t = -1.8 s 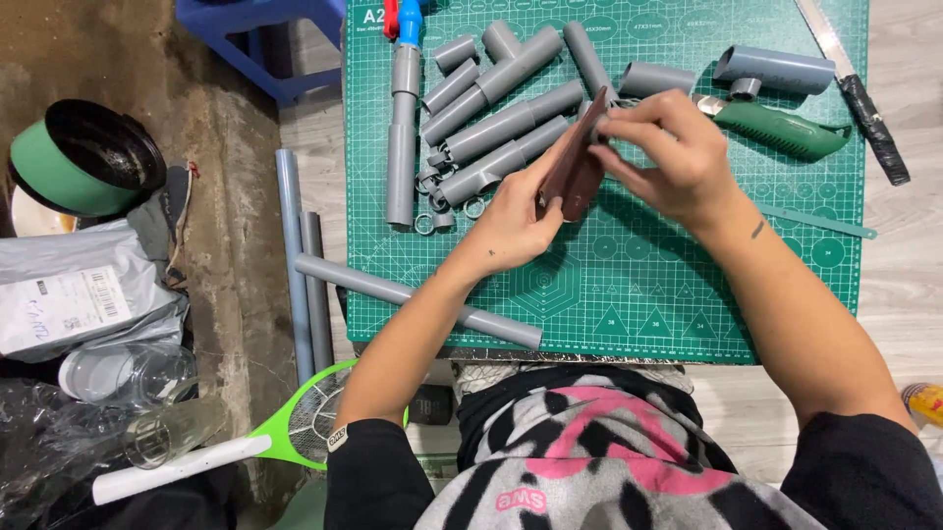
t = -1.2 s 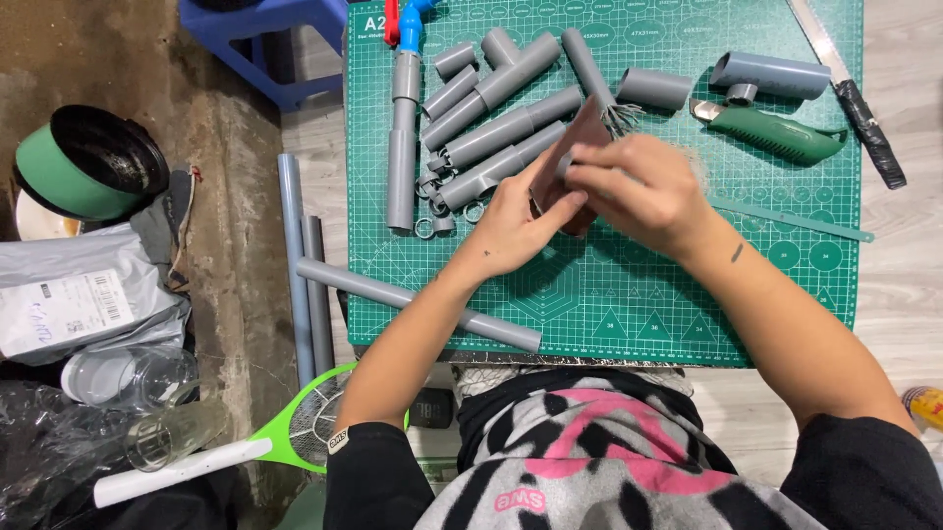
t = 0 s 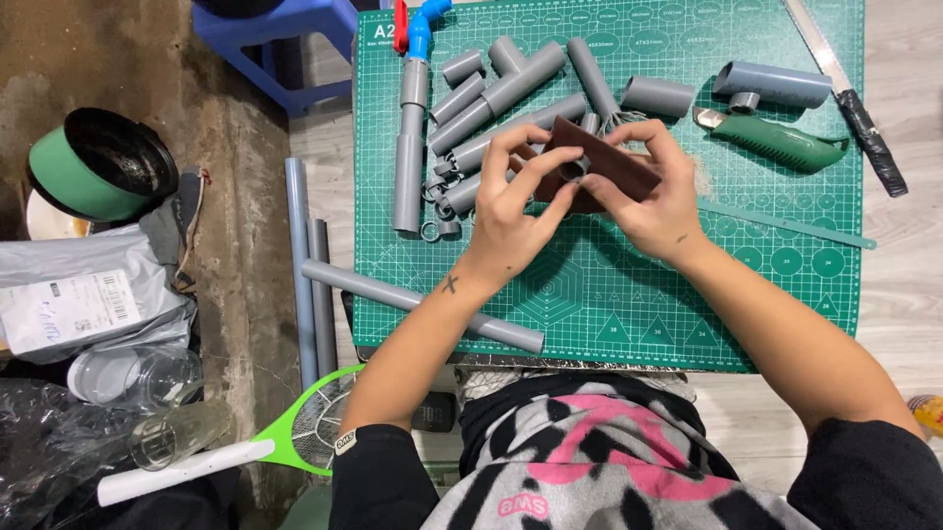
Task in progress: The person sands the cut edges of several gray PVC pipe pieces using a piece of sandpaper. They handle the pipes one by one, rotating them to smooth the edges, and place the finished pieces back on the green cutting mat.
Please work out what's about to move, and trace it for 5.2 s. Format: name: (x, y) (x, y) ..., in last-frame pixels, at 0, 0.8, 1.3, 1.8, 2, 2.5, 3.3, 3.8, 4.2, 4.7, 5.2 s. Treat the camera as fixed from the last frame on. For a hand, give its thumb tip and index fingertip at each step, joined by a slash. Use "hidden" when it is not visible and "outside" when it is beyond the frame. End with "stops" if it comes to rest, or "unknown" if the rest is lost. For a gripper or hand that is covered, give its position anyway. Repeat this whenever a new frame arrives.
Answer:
brown sandpaper sheet: (597, 165) (601, 176) (581, 187) (591, 181) (571, 194) (609, 130) (613, 133) (588, 146) (592, 150) stops
short gray PVC ring: (573, 169) (567, 167) (564, 170) (580, 187) (558, 169) (557, 165) (503, 159) (497, 160) (499, 170) (495, 156) (505, 155)
left hand: (580, 178)/(583, 147) (573, 180)/(562, 148) (570, 184)/(562, 151) (577, 194)/(575, 162) (565, 184)/(562, 149) (553, 188)/(548, 140) (501, 157)/(509, 162) (549, 176)/(509, 165) (558, 164)/(511, 173) (552, 156)/(509, 157) (564, 165)/(520, 160)
right hand: (584, 175)/(606, 146) (590, 181)/(582, 127) (574, 193)/(569, 137) (581, 185)/(581, 126) (574, 189)/(571, 144) (625, 158)/(620, 92) (624, 149)/(679, 74) (570, 193)/(596, 105) (586, 162)/(591, 134) (579, 170)/(582, 139) (603, 163)/(577, 131)

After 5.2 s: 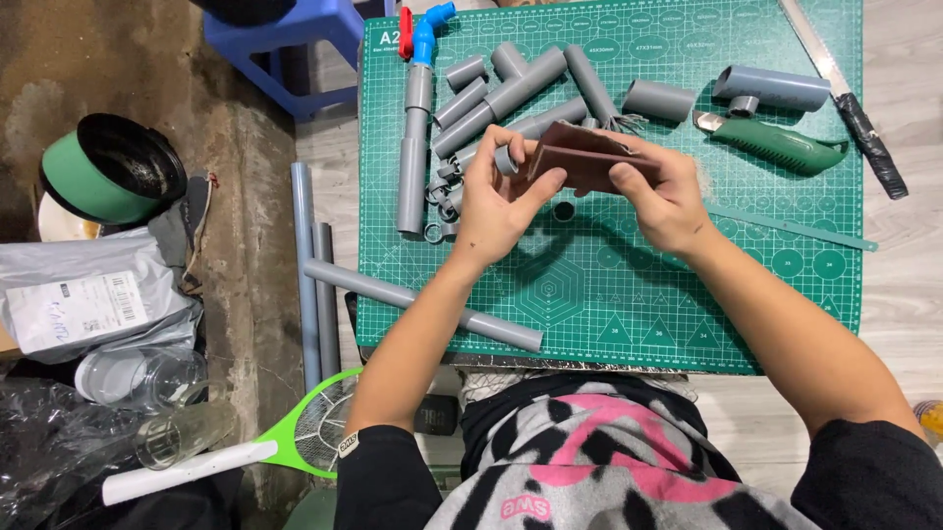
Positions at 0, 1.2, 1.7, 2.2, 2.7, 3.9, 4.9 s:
brown sandpaper sheet: (589, 159) (586, 187) (589, 186) (589, 191) (598, 157) (579, 166) (569, 178)
short gray PVC ring: (505, 159) (505, 174) (512, 174) (504, 177) (498, 159) (552, 154) (556, 166)
left hand: (564, 169)/(521, 163) (559, 170)/(520, 180) (566, 171)/(530, 179) (559, 173)/(521, 186) (502, 159)/(517, 157) (560, 171)/(543, 146) (568, 192)/(560, 159)
right hand: (602, 167)/(576, 135) (587, 176)/(574, 157) (599, 167)/(590, 160) (593, 178)/(587, 155) (600, 162)/(588, 124) (580, 185)/(575, 136) (575, 191)/(566, 147)

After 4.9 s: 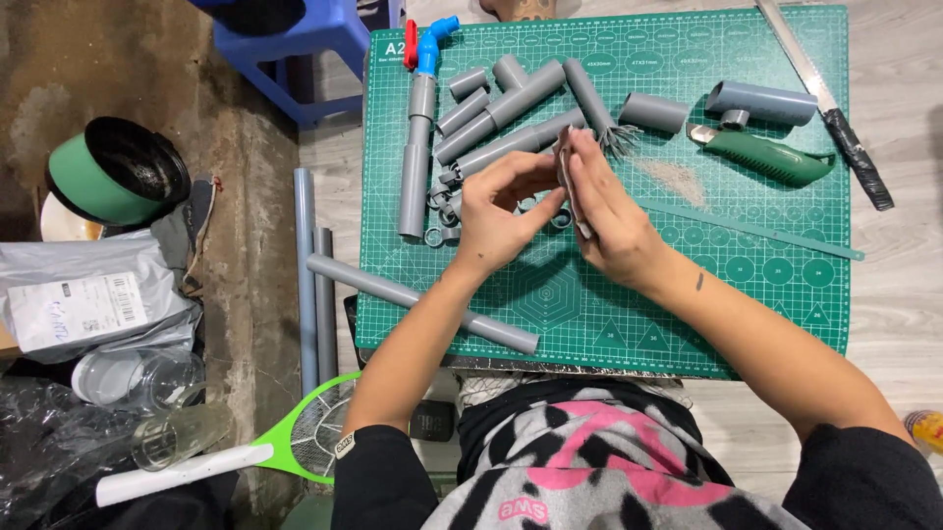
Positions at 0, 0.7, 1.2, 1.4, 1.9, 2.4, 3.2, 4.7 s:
brown sandpaper sheet: (572, 181) (606, 155) (580, 171) (576, 179) (605, 158) (596, 164) (596, 158) (603, 156)
left hand: (569, 196)/(563, 163) (550, 190)/(551, 146) (562, 194)/(557, 157) (561, 187)/(553, 155) (552, 172)/(546, 141) (557, 170)/(551, 142) (539, 163)/(555, 151) (531, 155)/(543, 141)
right hand: (577, 195)/(570, 151) (603, 177)/(635, 121) (584, 197)/(577, 143) (584, 190)/(572, 147) (612, 163)/(615, 132) (595, 171)/(595, 156) (608, 172)/(598, 152) (610, 174)/(600, 153)

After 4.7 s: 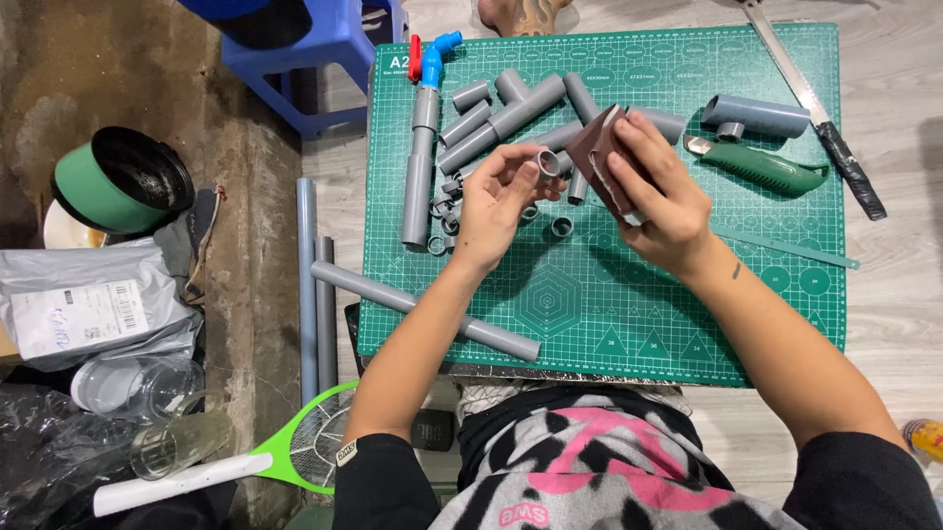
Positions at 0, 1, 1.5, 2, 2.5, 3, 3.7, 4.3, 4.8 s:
brown sandpaper sheet: (603, 162) (589, 159) (583, 162) (583, 166) (576, 185) (571, 182) (596, 151) (582, 169) (587, 161)
short gray PVC ring: (547, 163) (548, 164) (549, 159) (546, 156) (555, 165) (559, 176) (571, 185) (570, 184) (578, 198)
left hand: (532, 162)/(544, 148) (536, 161)/(537, 152) (549, 172)/(543, 143) (553, 170)/(539, 138) (561, 183)/(549, 153) (563, 192)/(554, 163) (568, 211)/(571, 178) (570, 202)/(562, 170) (574, 214)/(568, 179)
right hand: (609, 180)/(599, 159) (603, 194)/(593, 131) (592, 185)/(602, 118) (588, 187)/(600, 123) (576, 194)/(567, 146) (576, 194)/(563, 145) (603, 183)/(606, 118) (587, 188)/(575, 142) (597, 176)/(587, 132)

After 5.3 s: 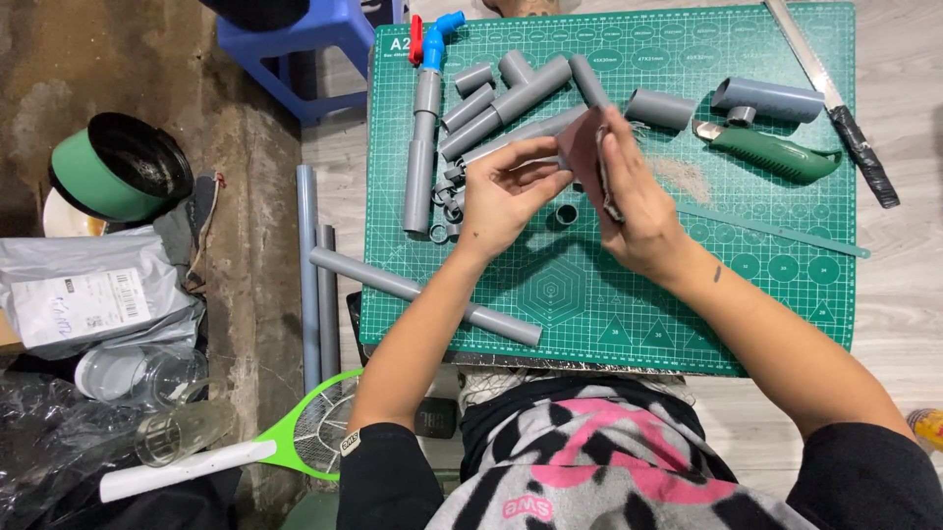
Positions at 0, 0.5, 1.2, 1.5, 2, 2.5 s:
brown sandpaper sheet: (588, 159) (586, 159) (621, 142) (601, 148) (598, 161) (604, 160)
short gray PVC ring: (564, 159) (579, 180) (568, 158) (566, 164) stops
left hand: (564, 185)/(560, 143) (574, 205)/(573, 173) (562, 178)/(553, 140) (565, 190)/(558, 150) (567, 187)/(562, 148) (573, 181)/(564, 146)
right hand: (598, 191)/(602, 134) (586, 183)/(579, 138) (608, 176)/(614, 147) (581, 196)/(592, 166) (584, 186)/(587, 169) (594, 196)/(586, 140)

